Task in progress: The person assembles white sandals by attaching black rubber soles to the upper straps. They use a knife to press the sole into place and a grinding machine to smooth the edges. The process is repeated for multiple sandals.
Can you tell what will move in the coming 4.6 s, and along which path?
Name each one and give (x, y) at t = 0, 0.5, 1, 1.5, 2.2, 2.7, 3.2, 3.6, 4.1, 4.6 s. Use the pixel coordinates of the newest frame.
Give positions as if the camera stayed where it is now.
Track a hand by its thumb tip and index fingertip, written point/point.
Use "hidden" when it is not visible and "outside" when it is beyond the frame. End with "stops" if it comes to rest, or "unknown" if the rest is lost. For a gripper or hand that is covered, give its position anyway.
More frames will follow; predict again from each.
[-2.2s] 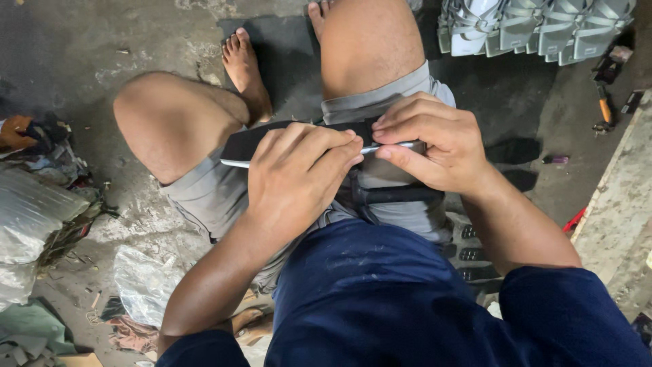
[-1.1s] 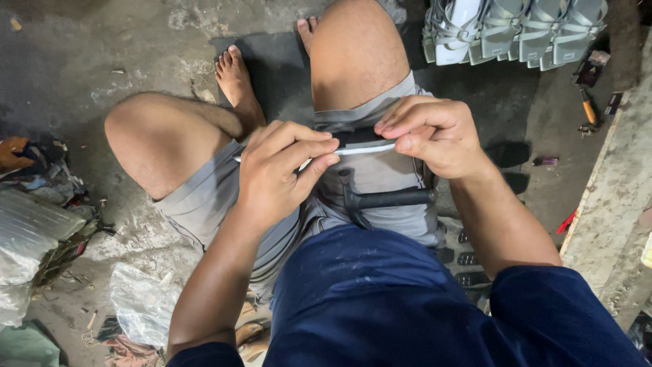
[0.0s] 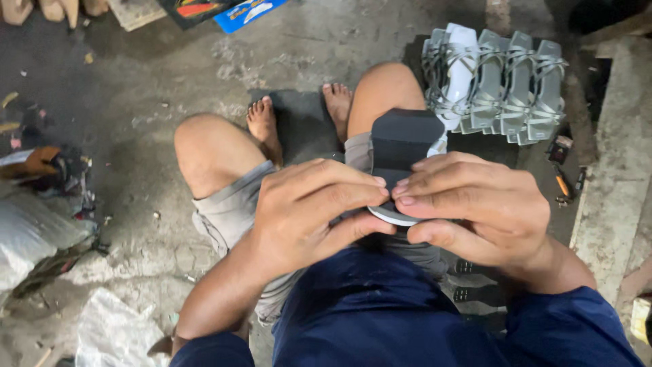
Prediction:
white sandal with black sole: (402, 165) (368, 149) (365, 139) (361, 146) (369, 139) (368, 141) (374, 135) (341, 161) (334, 194) (300, 193)
black-handled hammer: (406, 199) (406, 199) (406, 199) (406, 199) (406, 199) (406, 199) (406, 199) (406, 199) (380, 198) (358, 197)
left hand: (384, 227)/(375, 196) (345, 223)/(327, 191) (346, 197)/(331, 175) (342, 196)/(329, 181) (344, 184)/(337, 173) (341, 188)/(328, 164) (346, 196)/(334, 173) (337, 170)/(332, 157) (314, 169)/(319, 161) (307, 194)/(269, 127)
right hand: (411, 236)/(410, 199) (361, 218)/(352, 181) (349, 183)/(352, 164) (356, 180)/(356, 161) (351, 175)/(350, 166) (359, 168)/(364, 158) (382, 175)/(382, 159) (352, 168)/(349, 161) (348, 193)/(343, 188) (372, 231)/(344, 204)

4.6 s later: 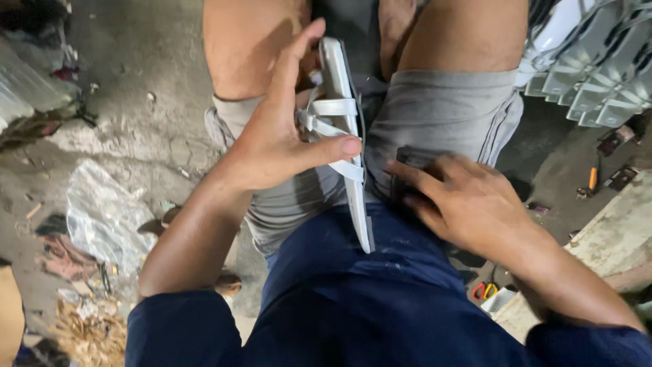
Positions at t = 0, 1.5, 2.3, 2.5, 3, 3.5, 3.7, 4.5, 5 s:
white sandal with black sole: (344, 143) (336, 147) (337, 151) (336, 151) (337, 157) (341, 156) (352, 152) (371, 130) (379, 141)
black-handled hammer: (413, 163) (416, 193) (416, 165) (420, 156) (418, 150) (423, 144) (445, 130) (460, 162) (473, 153)
left hand: (358, 150)/(319, 27) (342, 198)/(337, 94) (341, 172)/(341, 108) (346, 172)/(343, 103) (343, 165)/(337, 82) (346, 148)/(345, 84) (353, 133)/(354, 66) (377, 151)/(393, 92) (389, 154)/(410, 115)
right hand: (409, 202)/(385, 162) (374, 198)/(371, 184) (374, 177)/(369, 160) (374, 173)/(367, 159) (373, 167)/(368, 152) (375, 155)/(372, 141) (391, 143)/(386, 127) (406, 159)/(405, 143) (423, 159)/(420, 142)

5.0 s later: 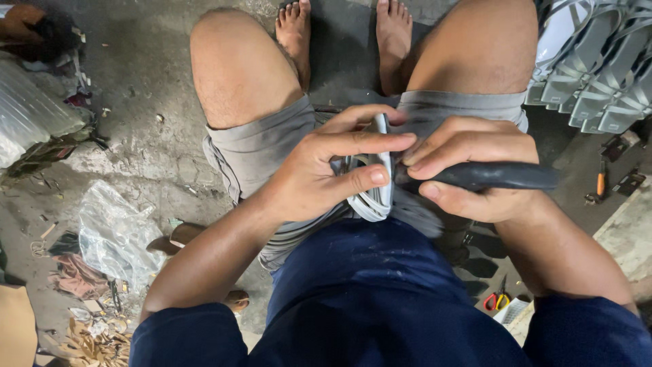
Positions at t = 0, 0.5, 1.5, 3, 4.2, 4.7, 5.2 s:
white sandal with black sole: (377, 168) (380, 171) (363, 197) (358, 167) (368, 168) (367, 168) (366, 175)
black-handled hammer: (474, 176) (479, 208) (444, 225) (433, 220) (438, 255) (435, 238) (441, 238)
left hand: (387, 180)/(407, 142) (384, 215)/(408, 124) (373, 229)/(395, 193) (380, 207)/(369, 141) (370, 247)/(341, 124) (366, 235)/(342, 125) (367, 251)/(345, 127)
right hand: (422, 185)/(419, 168) (418, 217)/(418, 203) (401, 231)/(400, 221) (392, 216)/(402, 188) (385, 249)/(386, 238) (389, 245)/(388, 231) (397, 254)/(391, 239)

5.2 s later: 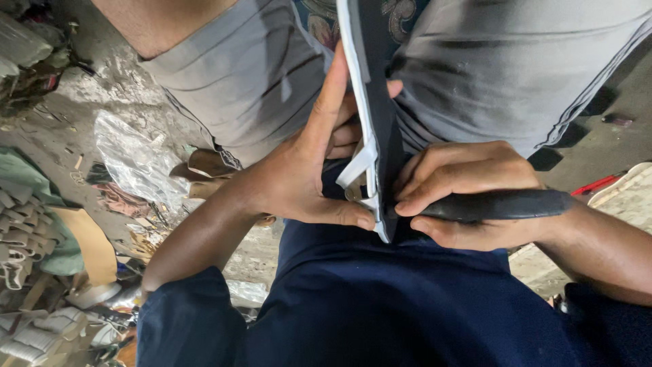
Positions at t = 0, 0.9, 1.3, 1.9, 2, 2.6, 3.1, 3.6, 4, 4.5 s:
white sandal with black sole: (371, 122) (382, 116) (367, 122) (373, 123) (379, 128) (374, 142) (374, 144) (372, 145) (369, 133) (361, 132)
black-handled hammer: (479, 206) (484, 227) (485, 185) (494, 192) (495, 193) (486, 189) (487, 168) (490, 155) (484, 186) (494, 205)
left hand: (377, 221)/(333, 50) (387, 224)/(342, 40) (381, 198)/(315, 21) (363, 212)/(329, 26) (361, 204)/(316, 9) (372, 203)/(372, 91) (369, 188)/(365, 85) (374, 205)/(366, 63) (382, 225)/(353, 40) (371, 212)/(324, 13)
right hand: (416, 225)/(408, 209) (417, 226)/(407, 211) (428, 211)/(422, 194) (428, 222)/(418, 208) (429, 222)/(421, 208) (420, 217)/(413, 199) (421, 197)/(415, 179) (427, 202)/(410, 187) (424, 227)/(412, 214) (448, 207)/(425, 172)

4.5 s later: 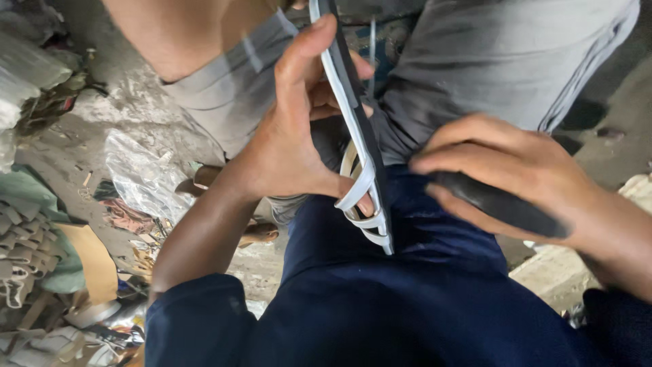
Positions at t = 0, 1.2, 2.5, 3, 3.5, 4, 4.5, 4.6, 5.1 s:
white sandal with black sole: (359, 133) (491, 67) hidden hidden hidden hidden hidden hidden hidden
black-handled hammer: (491, 201) (446, 166) stops
left hand: (372, 208)/(322, 29) (140, 70)/(82, 38) (163, 97)/(133, 71) (189, 28)/(134, 9) outside outside outside outside outside
right hand: (444, 202)/(421, 169) (493, 93)/(499, 86) unknown

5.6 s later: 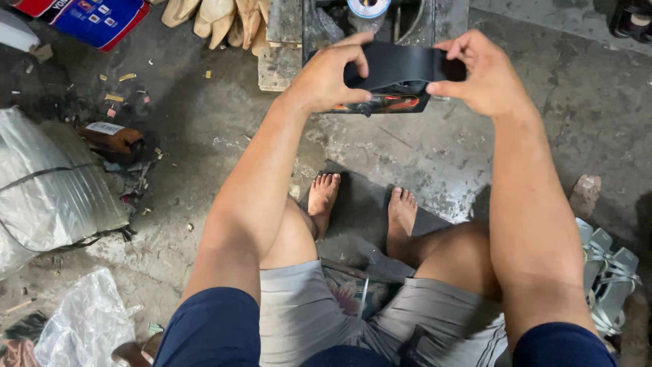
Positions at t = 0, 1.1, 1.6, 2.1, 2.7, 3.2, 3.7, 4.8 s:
black rubber sole: (403, 65) (350, 9) (384, 143) (409, 237) (428, 261) (450, 289) stops
white strappy sandal upper: hidden hidden hidden hidden (594, 275) (420, 224) (474, 32) hidden
left hand: (363, 100)/(356, 73) (339, 35)/(322, 22) (362, 133)/(358, 119) (392, 219)/(389, 219) outside/(636, 338) (417, 215)/(428, 276) (430, 167)/(422, 145) (441, 192)/(428, 168)
right hand: (430, 90)/(451, 55) (501, 67)/(538, 36) outside outside outside/(602, 352) (518, 270)/(483, 239) (502, 34)/(513, 25) (459, 11)/(469, 11)

